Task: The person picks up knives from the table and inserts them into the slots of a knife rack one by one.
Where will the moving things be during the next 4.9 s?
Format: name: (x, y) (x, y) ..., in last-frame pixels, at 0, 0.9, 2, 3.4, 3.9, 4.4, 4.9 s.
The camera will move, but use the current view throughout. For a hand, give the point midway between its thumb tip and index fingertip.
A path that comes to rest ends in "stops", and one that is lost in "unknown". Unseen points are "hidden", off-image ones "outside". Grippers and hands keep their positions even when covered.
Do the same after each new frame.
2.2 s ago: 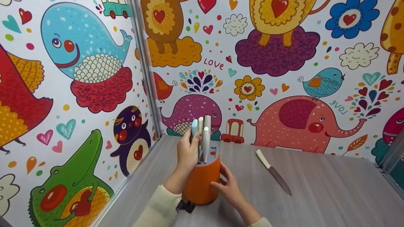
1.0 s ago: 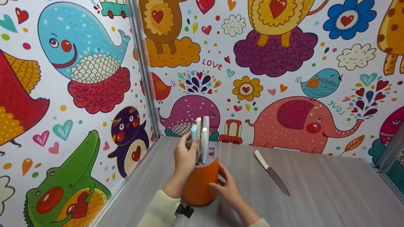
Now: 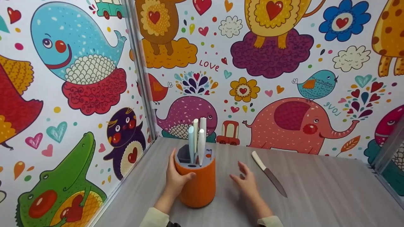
cream-handled knife: (268, 172) (276, 181) (259, 182) (214, 179) (205, 180) (201, 173) (187, 162)
left hand: (185, 159) (186, 160) (186, 160) (181, 160) (208, 169) (205, 167) (185, 149)
right hand: (234, 171) (265, 179) (251, 180) (211, 175) (203, 178) (214, 171) (212, 172)

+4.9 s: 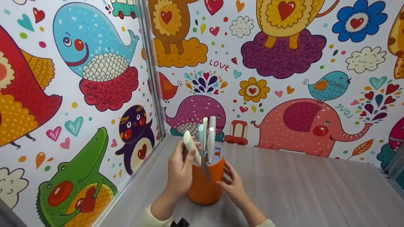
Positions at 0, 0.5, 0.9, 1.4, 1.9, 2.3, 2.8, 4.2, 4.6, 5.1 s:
cream-handled knife: (198, 158) (192, 146) (191, 140) (195, 140) (199, 141) (202, 141) stops
left hand: (195, 146) (186, 134) (187, 129) (193, 132) (200, 136) (203, 140) stops

